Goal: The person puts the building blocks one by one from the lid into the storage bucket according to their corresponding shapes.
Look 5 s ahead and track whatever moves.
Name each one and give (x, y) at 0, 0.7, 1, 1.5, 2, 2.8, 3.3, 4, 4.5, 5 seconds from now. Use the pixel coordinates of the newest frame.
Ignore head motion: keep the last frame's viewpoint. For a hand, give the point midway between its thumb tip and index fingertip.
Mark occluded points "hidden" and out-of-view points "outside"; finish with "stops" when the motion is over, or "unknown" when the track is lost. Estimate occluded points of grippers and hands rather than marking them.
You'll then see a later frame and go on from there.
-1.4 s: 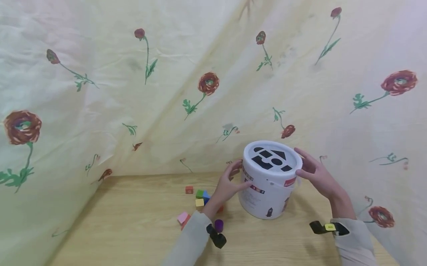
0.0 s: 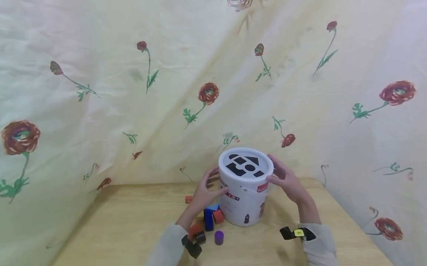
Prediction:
light blue arch block: (213, 208) (213, 208) (213, 208) (213, 208) (213, 208) (211, 202) (212, 201) (212, 200) (212, 193) (212, 170)
left hand: (231, 176) (230, 177) (225, 183) (218, 195) (218, 205) (222, 201) (219, 202) (218, 202) (218, 192) (219, 168)

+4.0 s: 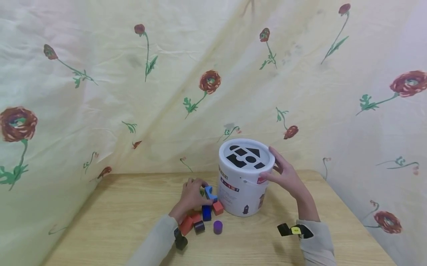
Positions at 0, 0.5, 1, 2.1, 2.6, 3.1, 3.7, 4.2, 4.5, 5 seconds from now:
light blue arch block: (211, 194) (211, 184) (212, 160) (236, 157) (236, 159) (236, 158) hidden hidden hidden hidden
left hand: (218, 193) (218, 184) (219, 160) (242, 155) (242, 158) (242, 158) (241, 156) (232, 155) (222, 162) (211, 175)

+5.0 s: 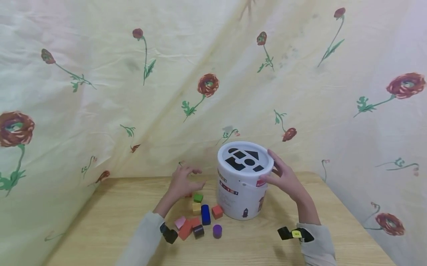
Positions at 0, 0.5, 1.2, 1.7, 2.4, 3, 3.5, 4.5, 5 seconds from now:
yellow cube block: (197, 208) (197, 208) (197, 208) (197, 206) (195, 200) (195, 181) (203, 162) (226, 148) (234, 148)
left hand: (210, 178) (204, 195) (203, 206) (203, 207) (203, 202) (201, 183) (209, 163) (233, 148) (239, 147)

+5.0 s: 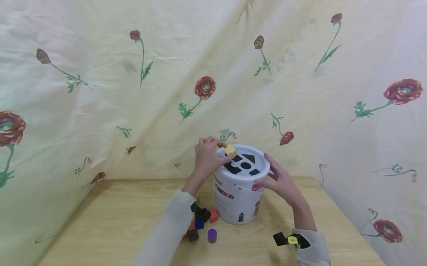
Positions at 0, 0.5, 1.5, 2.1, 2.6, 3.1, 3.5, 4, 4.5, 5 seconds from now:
yellow cube block: (230, 151) (234, 151) (237, 158) hidden hidden hidden hidden hidden hidden hidden
left hand: (236, 150) (240, 151) (241, 152) (229, 152) (207, 167) (194, 181) (191, 190) (190, 194) stops

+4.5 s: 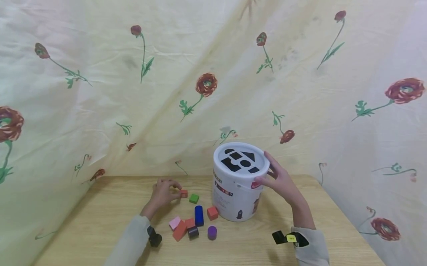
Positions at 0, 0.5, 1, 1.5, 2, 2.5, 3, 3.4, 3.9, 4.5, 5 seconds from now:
small orange-red block: (183, 194) (184, 193) (185, 190) (189, 181) (193, 163) (212, 151) (236, 154) (248, 159) (253, 164) (255, 167) hidden
left hand: (188, 193) (188, 194) (190, 191) (195, 182) (197, 165) (216, 152) (240, 155) (251, 159) (257, 165) stops

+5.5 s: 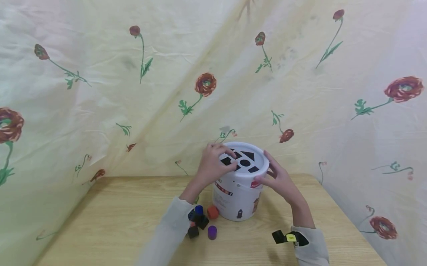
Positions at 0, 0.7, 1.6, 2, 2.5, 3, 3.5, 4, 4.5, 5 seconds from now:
green block: (197, 199) (197, 199) (197, 199) (197, 199) (194, 198) (194, 198) (194, 197) (193, 197) (193, 187) (194, 167)
left hand: (242, 160) (213, 168) (201, 192) (202, 196) (202, 199) (202, 199) (202, 199) (201, 198) (201, 187) (201, 167)

